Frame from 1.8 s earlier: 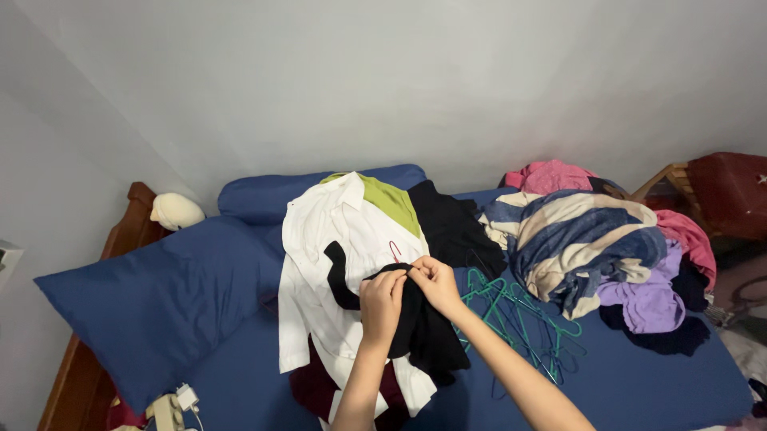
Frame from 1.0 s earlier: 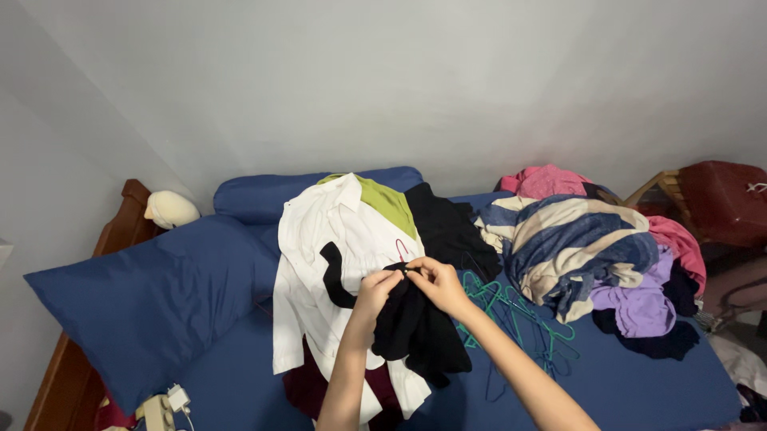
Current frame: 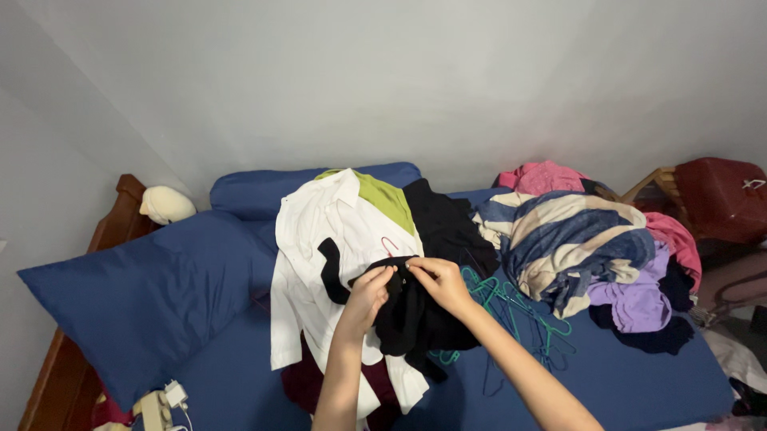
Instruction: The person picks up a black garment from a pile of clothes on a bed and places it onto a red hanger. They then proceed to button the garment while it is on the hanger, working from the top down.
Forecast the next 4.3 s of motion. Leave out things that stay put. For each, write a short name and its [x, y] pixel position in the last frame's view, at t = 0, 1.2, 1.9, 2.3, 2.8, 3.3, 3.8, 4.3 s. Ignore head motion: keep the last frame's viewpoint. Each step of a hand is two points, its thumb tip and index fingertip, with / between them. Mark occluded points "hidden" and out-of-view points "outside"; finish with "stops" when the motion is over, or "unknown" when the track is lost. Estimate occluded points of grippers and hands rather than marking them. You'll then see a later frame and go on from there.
red hanger: [389, 247] hidden [424, 244] [437, 237] [425, 246] [430, 240] [442, 251] [430, 244]
left hand: [390, 268]/[399, 269] [403, 272]/[402, 271] [397, 270]/[399, 254] [402, 267]/[398, 259] [385, 265]/[393, 267] [396, 274]/[400, 274] [400, 282]/[402, 279] [408, 280]/[396, 280]
right hand: [413, 269]/[411, 262] [409, 274]/[412, 274] [409, 256]/[404, 256] [411, 254]/[410, 241] [413, 280]/[409, 263] [412, 281]/[415, 267] [420, 273]/[425, 264] [407, 272]/[411, 259]

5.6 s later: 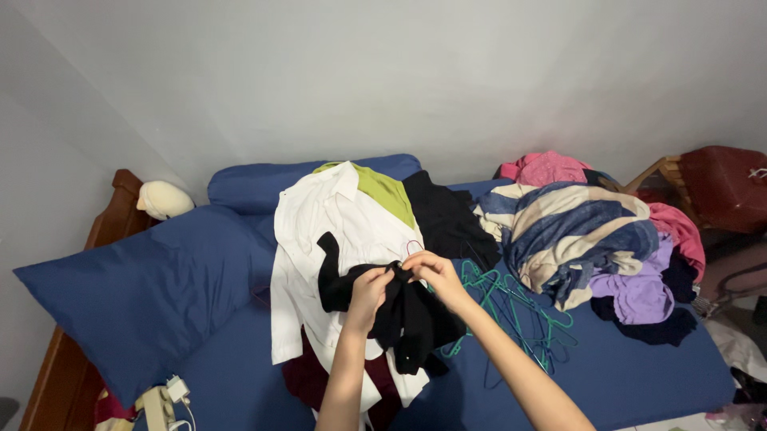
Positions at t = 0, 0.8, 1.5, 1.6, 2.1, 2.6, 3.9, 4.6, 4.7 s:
red hanger: [412, 249] [405, 245] [425, 250] [427, 251] [442, 254] [409, 250] stops
left hand: [390, 271]/[396, 274] [396, 271]/[399, 272] [391, 266]/[391, 266] [395, 267]/[394, 267] [399, 267]/[390, 258] [385, 262]/[392, 261] [395, 287]/[389, 272] [404, 294]/[402, 303] [403, 295]/[399, 298]
right hand: [416, 271]/[405, 268] [403, 271]/[401, 264] [397, 273]/[402, 273] [399, 269]/[402, 267] [406, 258]/[403, 256] [395, 282]/[404, 261] [414, 255]/[411, 261] [424, 251]/[423, 258] [423, 256]/[422, 260]

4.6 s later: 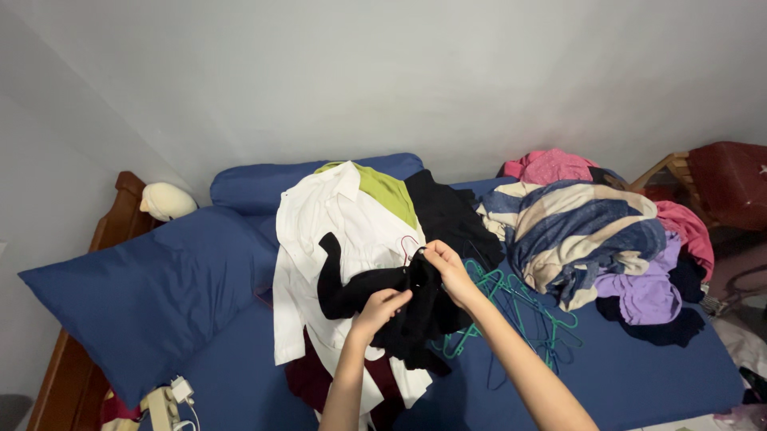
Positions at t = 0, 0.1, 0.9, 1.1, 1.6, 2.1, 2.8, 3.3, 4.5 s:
red hanger: [407, 247] [407, 246] [389, 250] [392, 251] [412, 253] [412, 254] hidden hidden [404, 253]
left hand: [407, 295]/[405, 303] [406, 296]/[401, 299] [381, 277]/[386, 275] [386, 279]/[394, 275] [391, 277]/[394, 278] [393, 277]/[390, 279] [390, 279]/[391, 268] [398, 301]/[386, 302] [403, 277]/[403, 277]
right hand: [426, 251]/[425, 258] [425, 256]/[425, 260] [412, 285]/[413, 280] [413, 275]/[413, 271] [401, 275]/[400, 265] [398, 283]/[400, 280] [404, 277]/[403, 265] [413, 263]/[414, 255] [407, 276]/[406, 271]

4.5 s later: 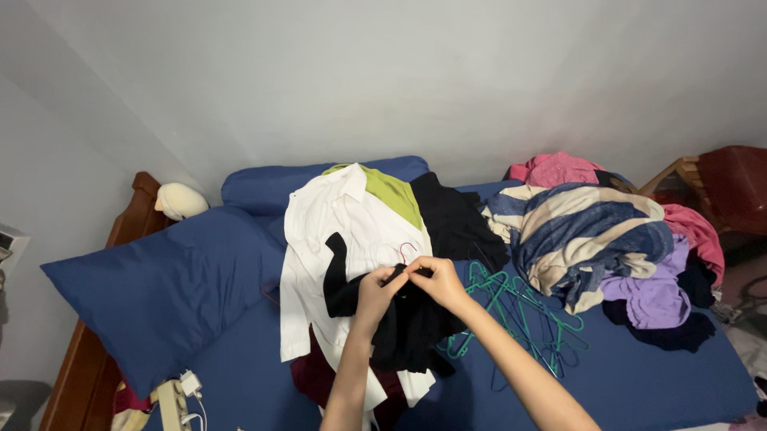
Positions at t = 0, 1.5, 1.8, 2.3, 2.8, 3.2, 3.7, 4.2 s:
red hanger: [406, 251] hidden [422, 261] hidden hidden hidden hidden hidden
left hand: [405, 276]/[406, 275] [394, 277]/[394, 274] [402, 280]/[400, 277] [395, 273]/[394, 270] [391, 267]/[389, 260] [386, 261]/[385, 251] [390, 279]/[392, 280] [384, 270]/[388, 264]
right hand: [409, 274]/[408, 270] [404, 282]/[407, 280] [406, 284]/[411, 278] [404, 282]/[406, 276] [399, 262]/[393, 258] [396, 284]/[395, 257] [409, 265]/[418, 259] [412, 264]/[410, 257]

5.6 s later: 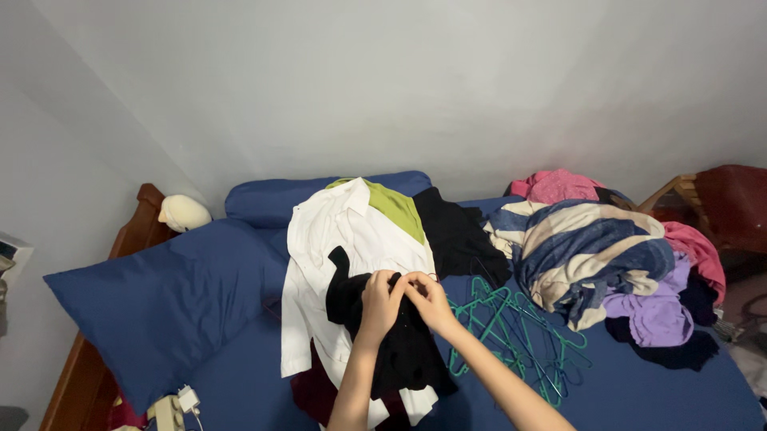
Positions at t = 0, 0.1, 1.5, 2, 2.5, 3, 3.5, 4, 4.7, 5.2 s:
left hand: [402, 278]/[397, 278] [396, 279]/[402, 280] [408, 289]/[404, 284] [397, 278]/[394, 275] [392, 277]/[393, 266] [384, 274]/[384, 266] [391, 279]/[389, 273] [399, 280]/[390, 271] [393, 293]/[395, 297] [395, 285]/[400, 281]
right hand: [403, 286]/[403, 282] [409, 281]/[407, 275] [407, 292]/[409, 284] [402, 277]/[397, 274] [405, 271]/[402, 255] [388, 307]/[387, 303] [388, 303]/[384, 294] [400, 294]/[399, 290] [419, 271]/[417, 272] [407, 282]/[406, 276]

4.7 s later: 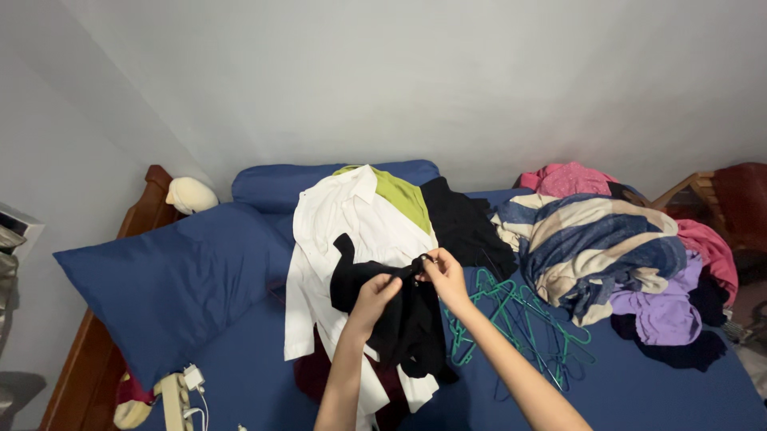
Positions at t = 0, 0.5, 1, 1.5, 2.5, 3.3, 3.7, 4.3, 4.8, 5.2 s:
left hand: [398, 281]/[401, 286] [401, 273]/[407, 269] [409, 275]/[400, 276] [403, 271]/[402, 267] [404, 273]/[399, 256] [401, 276]/[403, 276] [413, 275]/[404, 268] [405, 276]/[412, 276] [397, 269]/[401, 264] [408, 274]/[400, 272]
right hand: [425, 260]/[424, 261] [414, 271]/[412, 265] [411, 276]/[409, 270] [406, 274]/[412, 272] [411, 269]/[413, 256] [421, 268]/[421, 259] [419, 268]/[419, 259] [420, 268]/[417, 259] [414, 271]/[410, 262] [411, 275]/[409, 269]

